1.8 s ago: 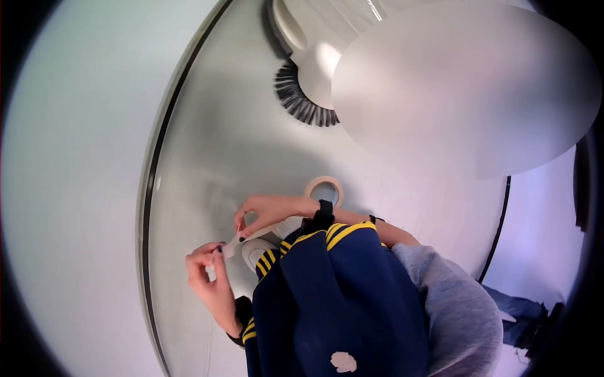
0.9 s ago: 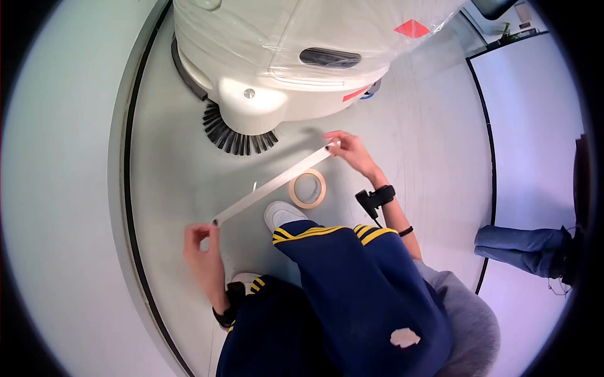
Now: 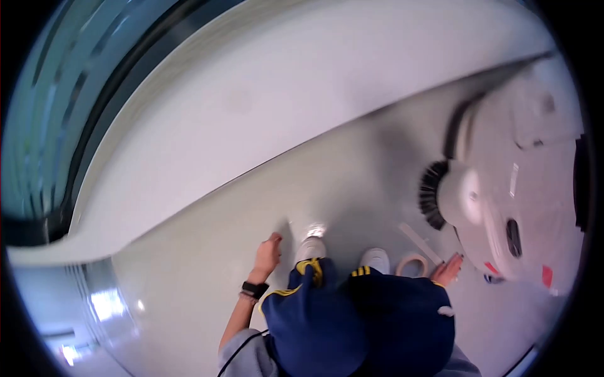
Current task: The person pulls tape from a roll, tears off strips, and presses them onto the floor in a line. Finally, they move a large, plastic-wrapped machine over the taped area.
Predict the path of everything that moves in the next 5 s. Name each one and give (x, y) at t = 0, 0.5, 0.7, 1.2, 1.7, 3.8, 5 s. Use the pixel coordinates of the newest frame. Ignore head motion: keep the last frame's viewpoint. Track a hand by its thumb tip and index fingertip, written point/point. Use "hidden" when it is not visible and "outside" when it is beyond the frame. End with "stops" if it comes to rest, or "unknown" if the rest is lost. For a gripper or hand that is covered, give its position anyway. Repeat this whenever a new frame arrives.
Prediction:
strip of masking tape: (423, 245) (423, 245) (423, 245) (423, 245) (423, 245) (423, 245) (426, 262)
smartphone with beaded strap: hidden (303, 338) (298, 337) (272, 319) (168, 212) hidden hidden
left hand: (278, 241)/(279, 239) (319, 340)/(305, 342) (305, 313)/(291, 313) (276, 253)/(265, 239) (155, 260)/(194, 212) (394, 274)/(422, 266) (417, 237)/(418, 227)

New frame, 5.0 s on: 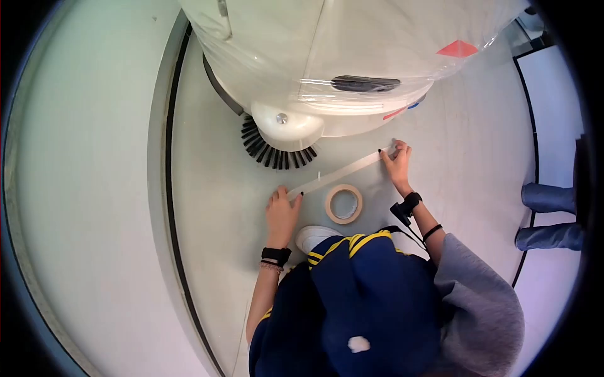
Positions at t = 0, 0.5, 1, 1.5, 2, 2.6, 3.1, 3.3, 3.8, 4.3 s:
strip of masking tape: (341, 172) (344, 173) (346, 168) (346, 168) (349, 167) (366, 158) (363, 159) (361, 158) (351, 160) (350, 163)
right hand: (382, 150)/(394, 140) (391, 148)/(395, 146) (392, 147)/(395, 146) (343, 348)/(299, 346) (338, 267)/(340, 263) (258, 196)/(245, 183) (280, 189)/(279, 187) (303, 187)/(298, 182) (300, 193)/(298, 189) (299, 193)/(297, 189)

